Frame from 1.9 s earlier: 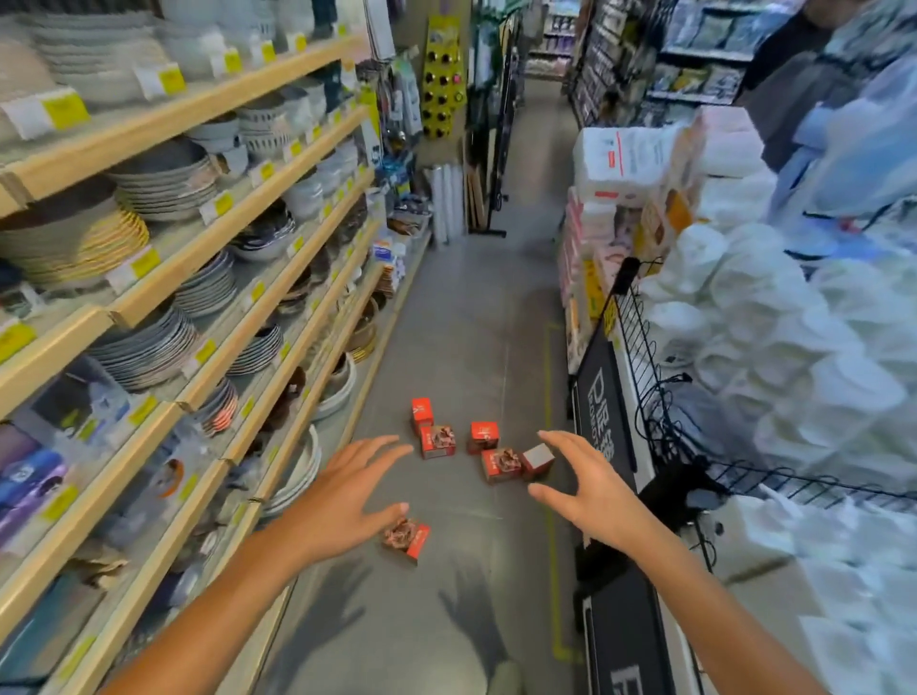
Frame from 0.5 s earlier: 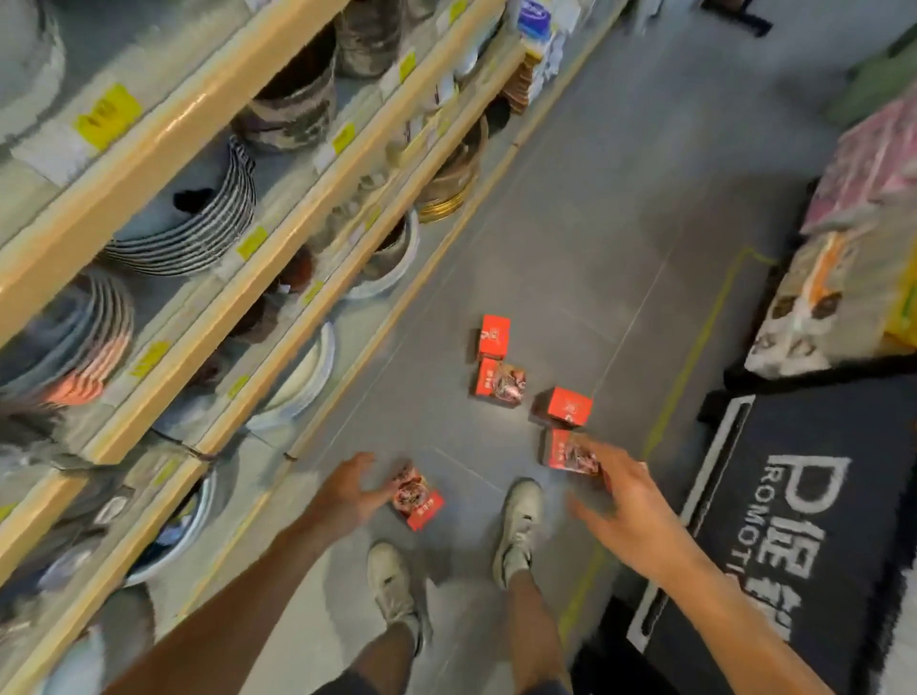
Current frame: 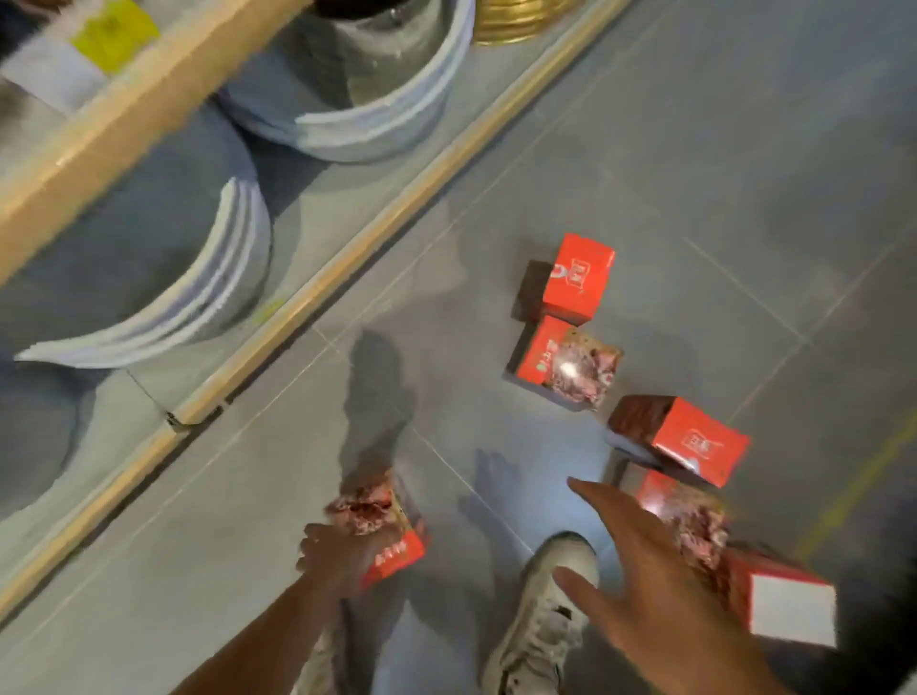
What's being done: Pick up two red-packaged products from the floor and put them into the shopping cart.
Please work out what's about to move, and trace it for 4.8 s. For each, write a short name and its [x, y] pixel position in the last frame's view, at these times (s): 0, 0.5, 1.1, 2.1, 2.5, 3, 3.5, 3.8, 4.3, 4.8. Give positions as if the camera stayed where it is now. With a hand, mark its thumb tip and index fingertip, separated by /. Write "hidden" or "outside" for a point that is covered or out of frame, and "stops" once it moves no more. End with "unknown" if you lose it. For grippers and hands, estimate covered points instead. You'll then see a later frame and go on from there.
red food box: [378, 527] [377, 514] [512, 441] hidden hidden hidden hidden hidden hidden hidden
red food box: [683, 437] [683, 437] [664, 423] hidden hidden hidden hidden hidden hidden hidden
left hand: [398, 537]/[331, 546] [404, 521]/[347, 489] [543, 477]/[475, 373] unknown
right hand: [557, 576]/[568, 484] [542, 543]/[550, 475] [645, 451]/[703, 370] unknown

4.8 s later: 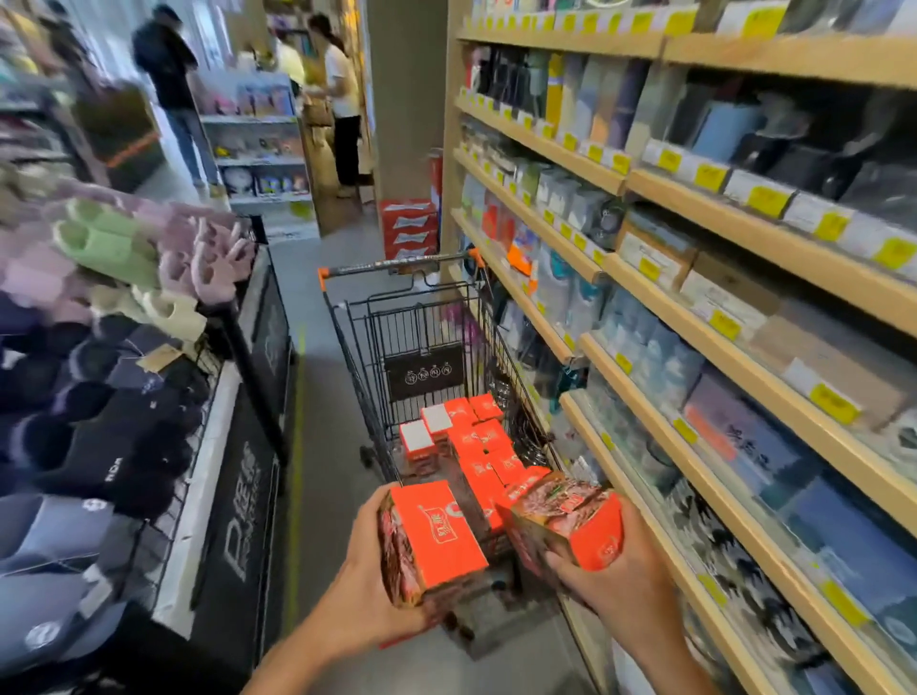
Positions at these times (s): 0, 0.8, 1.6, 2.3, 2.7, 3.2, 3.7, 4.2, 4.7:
red food box: [428, 545] [435, 425] [431, 410] [447, 408] [462, 388] [464, 390] [474, 391] stops
red food box: [562, 523] [508, 417] [482, 375] [485, 385] stops
left hand: [449, 611]/[395, 481] [446, 432]/[415, 375] [433, 416]/[418, 369] [452, 403]/[433, 378] [467, 397]/[451, 366] [474, 402]/[447, 365] [436, 343]/[427, 319] [425, 303]/[422, 286] [440, 337]/[452, 320]
right hand: [543, 564]/[602, 495] [485, 413]/[525, 380] [464, 356]/[485, 345] [470, 378]/[490, 362] [484, 384]/[498, 364] [484, 389]/[494, 368] [476, 341]/[478, 330] [479, 316]/[482, 294] [500, 349]/[520, 334]

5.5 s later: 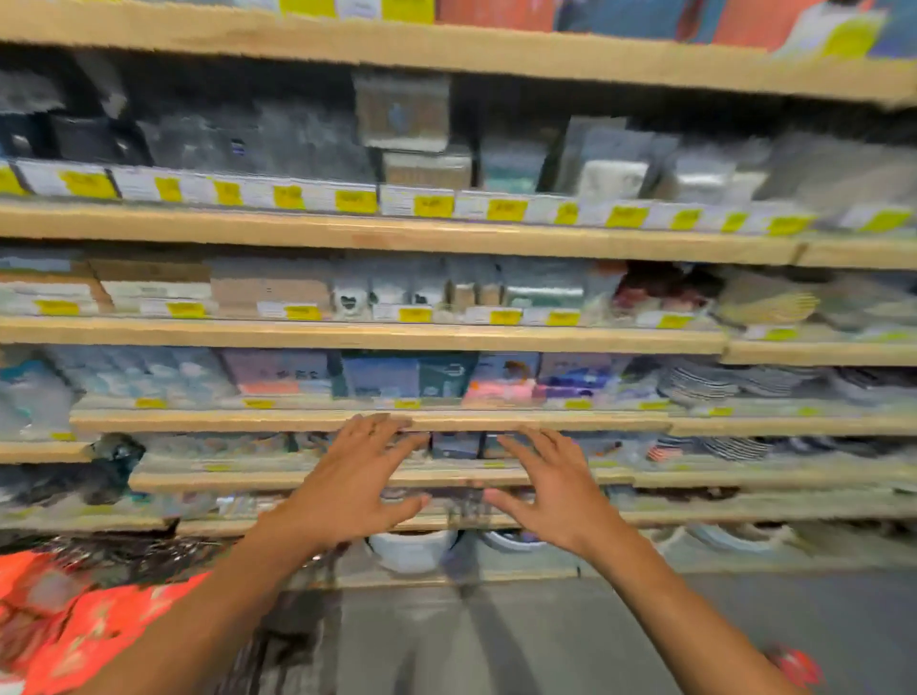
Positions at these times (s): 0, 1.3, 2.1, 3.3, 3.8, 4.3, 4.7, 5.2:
left hand: [430, 494]/[430, 430] outside outside outside outside outside outside outside
right hand: [491, 489]/[499, 434] outside outside outside outside outside outside outside

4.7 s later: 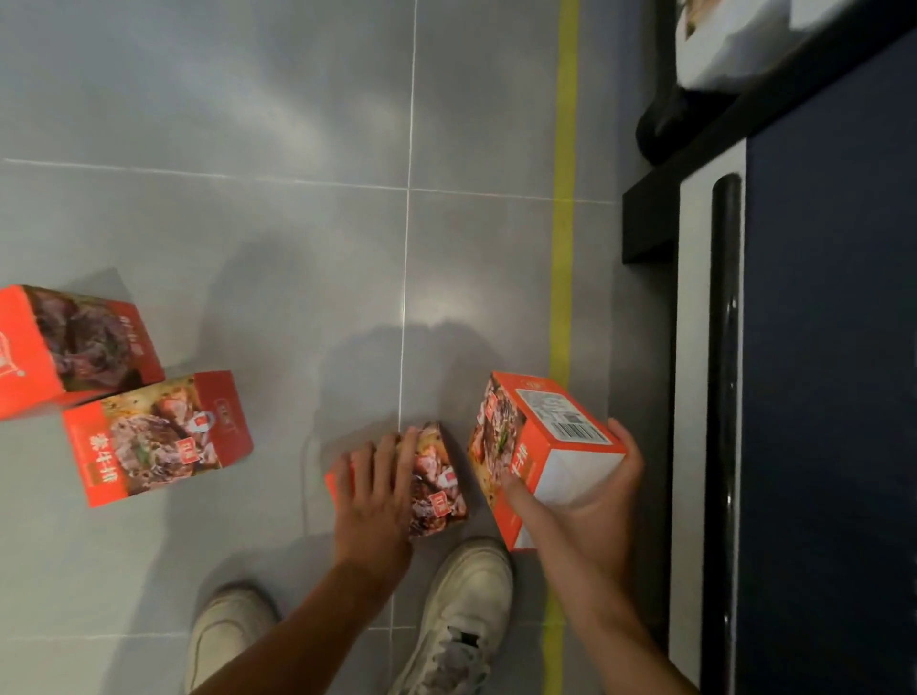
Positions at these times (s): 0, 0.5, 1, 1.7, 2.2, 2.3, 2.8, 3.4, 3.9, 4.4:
red food box: [414, 483] outside hidden hidden hidden hidden hidden hidden hidden hidden
red food box: [542, 456] [490, 628] hidden hidden hidden hidden hidden hidden hidden hidden
left hand: [408, 570]/[403, 443] outside unknown
right hand: [497, 483]/[606, 423] outside/[698, 444] unknown

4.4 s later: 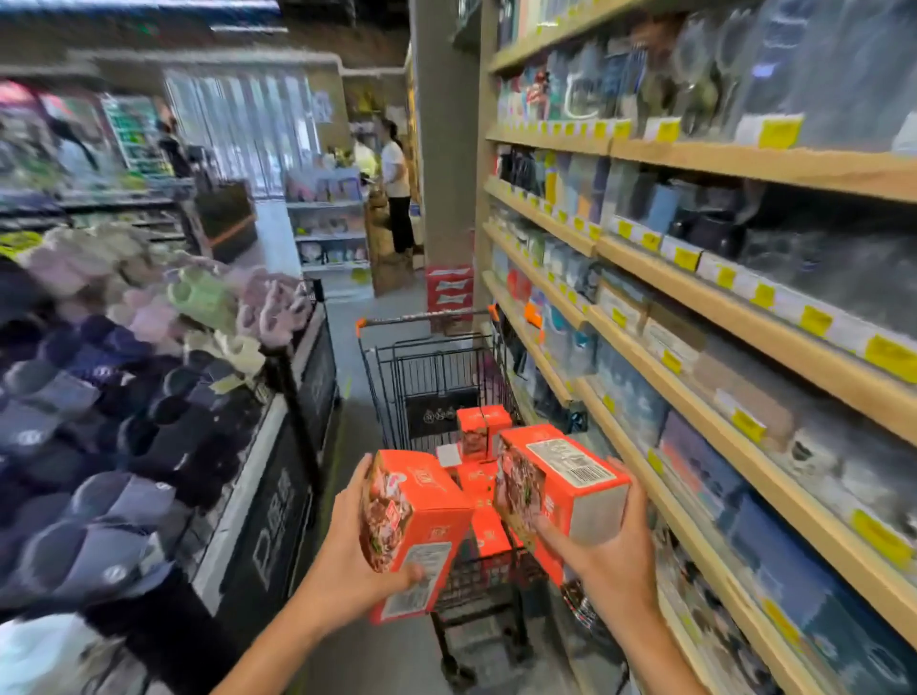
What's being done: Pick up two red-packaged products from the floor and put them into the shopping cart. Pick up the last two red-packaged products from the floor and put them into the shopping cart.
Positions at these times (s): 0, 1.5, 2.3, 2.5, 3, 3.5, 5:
red food box: [414, 532] [446, 404] [445, 423] [440, 423] [448, 424] [451, 429] [481, 438]
red food box: [559, 497] [501, 427] [492, 439] [494, 445] [502, 440] [502, 440] [510, 440]
left hand: [428, 578]/[368, 458] [452, 422]/[435, 384] [454, 437]/[432, 410] [450, 438]/[429, 410] [456, 441]/[437, 411] [458, 447]/[437, 414] [447, 387]/[447, 372]
right hand: [529, 525]/[596, 472] [487, 433]/[515, 416] [472, 438]/[505, 425] [479, 445]/[506, 427] [490, 455]/[501, 431] [489, 456]/[504, 430] [506, 401]/[511, 377]

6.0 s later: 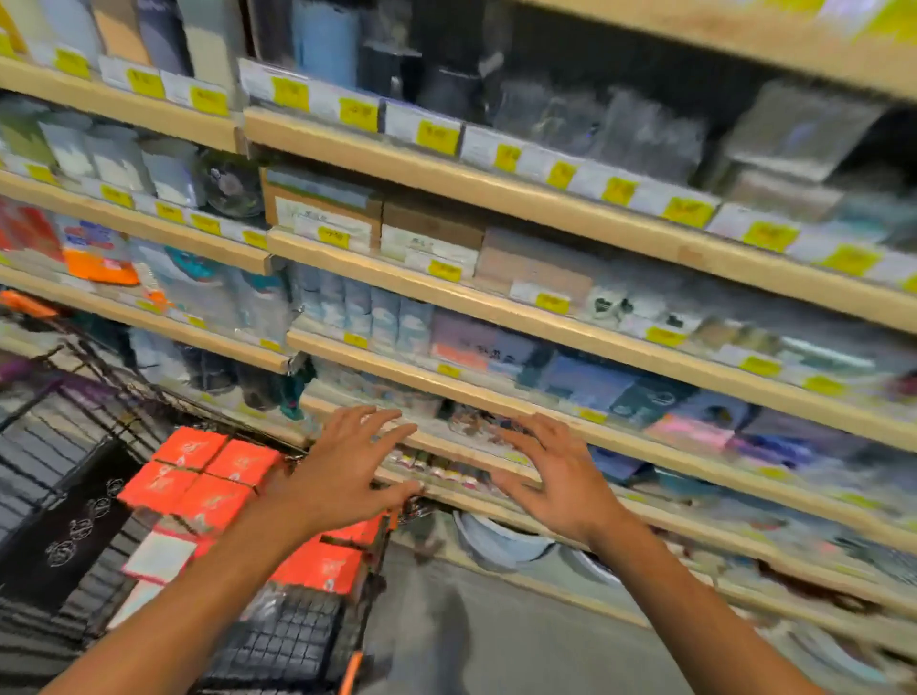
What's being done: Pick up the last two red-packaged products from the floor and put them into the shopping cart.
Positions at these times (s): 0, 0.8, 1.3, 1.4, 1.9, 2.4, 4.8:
left hand: [417, 486]/[411, 433] outside outside outside outside outside outside
right hand: [496, 471]/[498, 431] outside outside outside outside outside outside

